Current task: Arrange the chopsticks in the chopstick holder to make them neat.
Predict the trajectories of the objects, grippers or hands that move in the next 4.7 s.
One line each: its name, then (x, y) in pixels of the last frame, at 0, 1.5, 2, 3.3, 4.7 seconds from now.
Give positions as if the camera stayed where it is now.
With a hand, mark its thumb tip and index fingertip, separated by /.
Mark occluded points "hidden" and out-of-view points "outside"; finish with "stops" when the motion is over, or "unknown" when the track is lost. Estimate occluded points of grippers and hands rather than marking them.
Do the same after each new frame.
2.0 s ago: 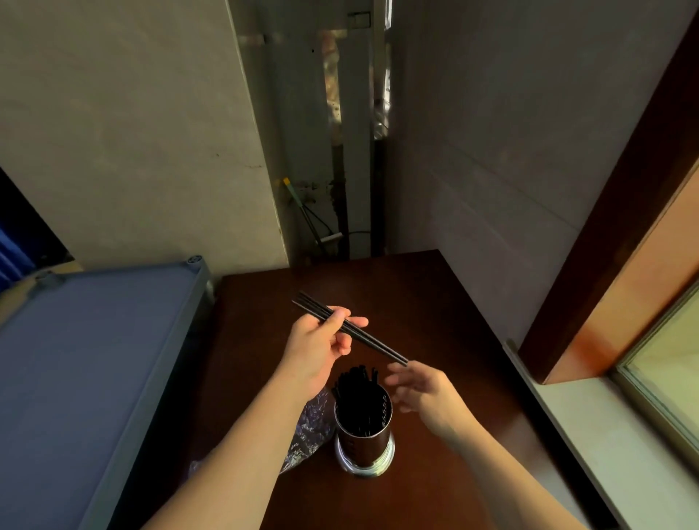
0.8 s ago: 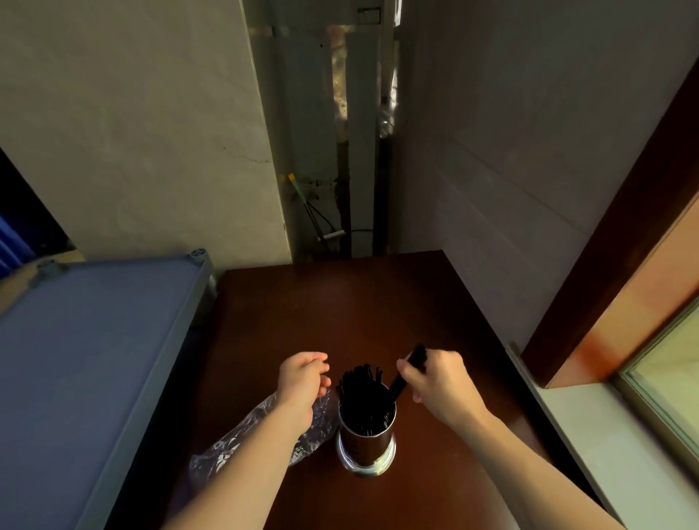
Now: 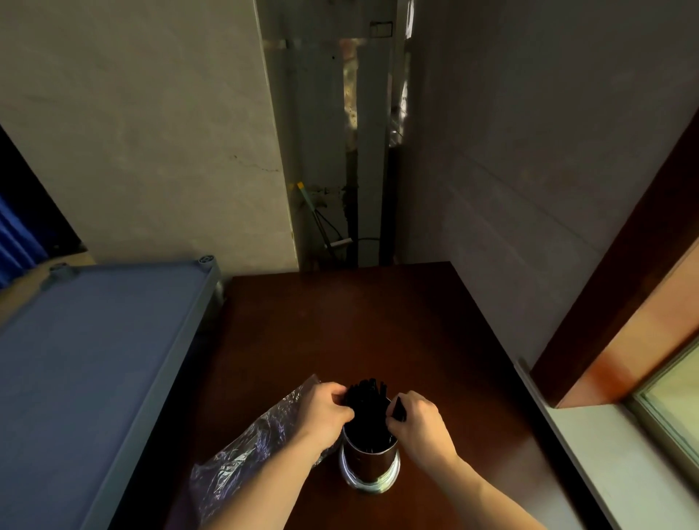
small bunch of black chopsticks: hidden (364, 388) (342, 334) (388, 414) hidden
left hand: (351, 415)/(349, 390) (350, 349)/(352, 351) (312, 314)/(317, 306) (325, 391)/(330, 386) (368, 393)/(372, 387)
right hand: (393, 419)/(394, 421) (372, 392)/(377, 378) (378, 362)/(369, 363) (379, 404)/(380, 408) (396, 404)/(393, 400)

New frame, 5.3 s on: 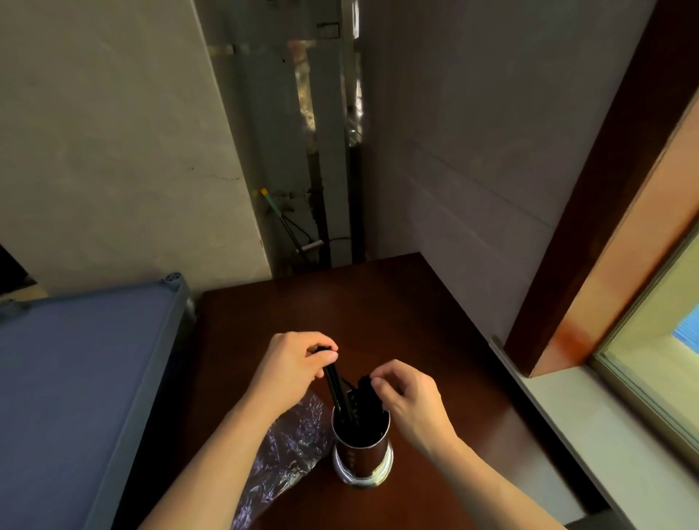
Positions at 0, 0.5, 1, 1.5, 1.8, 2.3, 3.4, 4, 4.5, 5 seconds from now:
small bunch of black chopsticks: (337, 389) (333, 366) (333, 351) (379, 364) (375, 378) (360, 403) hidden hidden hidden hidden
left hand: (332, 353)/(338, 354) (317, 322)/(324, 323) (283, 330)/(288, 325) (337, 381)/(342, 379) (341, 401)/(349, 399) (336, 418)/(338, 387) (336, 433)/(326, 375) (347, 403)/(335, 363) (340, 404)/(339, 364) (354, 409)/(345, 360)
right hand: (376, 380)/(372, 384) (316, 406)/(337, 345) (361, 363)/(357, 356) (407, 340)/(402, 342) (384, 351)/(379, 361) (357, 388)/(358, 393) (380, 377)/(372, 364) (380, 396)/(374, 374) (373, 388)/(367, 373) (374, 404)/(363, 370)

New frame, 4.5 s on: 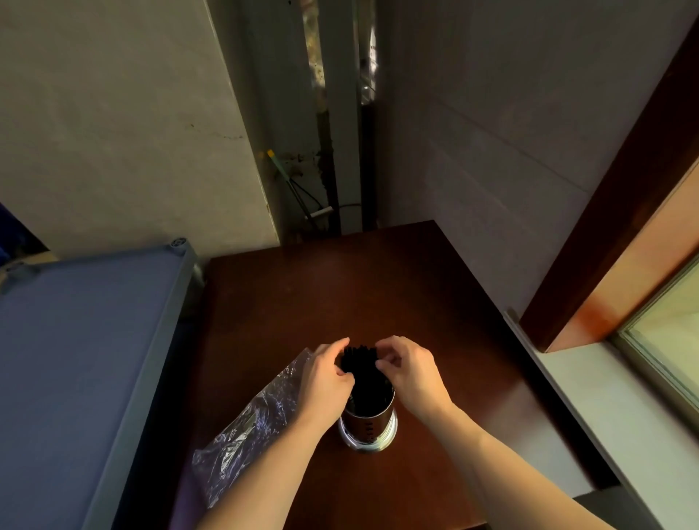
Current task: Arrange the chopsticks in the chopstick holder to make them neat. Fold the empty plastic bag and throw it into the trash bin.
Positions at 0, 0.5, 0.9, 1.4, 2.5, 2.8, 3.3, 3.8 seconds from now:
left hand: (347, 375)/(346, 335) (361, 381)/(352, 332) (338, 379)/(336, 326) (318, 377)/(315, 333) (273, 394)/(250, 369) (260, 415)/(246, 396) (243, 423)/(236, 417) (230, 456)/(239, 440)
right hand: (381, 361)/(376, 345) (382, 377)/(371, 342) (395, 332)/(406, 312) (388, 390)/(387, 346) (296, 390)/(279, 376) (294, 423)/(285, 408) (296, 442)/(311, 425) (294, 448)/(321, 418)

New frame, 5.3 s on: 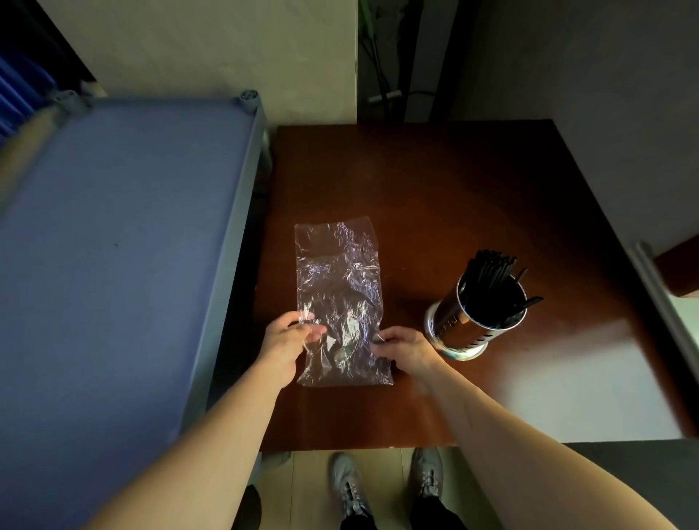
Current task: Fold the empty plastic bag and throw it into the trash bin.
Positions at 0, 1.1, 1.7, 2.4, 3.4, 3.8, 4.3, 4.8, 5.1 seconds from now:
clear plastic bag: (341, 304) (350, 248) (409, 209) (439, 243) (470, 4) outside outside outside outside
left hand: (307, 330)/(313, 318) (276, 199)/(299, 213) (339, 134)/(353, 135) (320, 59)/(361, 51) outside outside outside outside outside
right hand: (368, 348)/(372, 340) (411, 243)/(409, 253) (475, 170)/(468, 150) (528, 75)/(499, 57) outside outside outside outside outside

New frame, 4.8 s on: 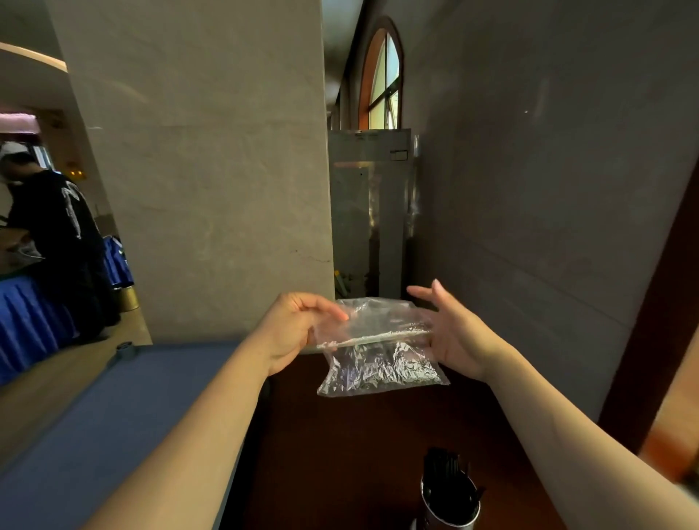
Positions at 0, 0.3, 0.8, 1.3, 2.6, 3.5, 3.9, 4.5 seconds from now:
clear plastic bag: (378, 345) (378, 327) (372, 317) (351, 318) outside hidden outside outside
left hand: (335, 319)/(347, 319) (323, 285)/(326, 263) (345, 318)/(352, 304) (315, 324)/(323, 298) unknown
right hand: (422, 291)/(400, 294) (397, 322)/(395, 303) (395, 314)/(397, 302) (379, 319)/(372, 305) outside unknown

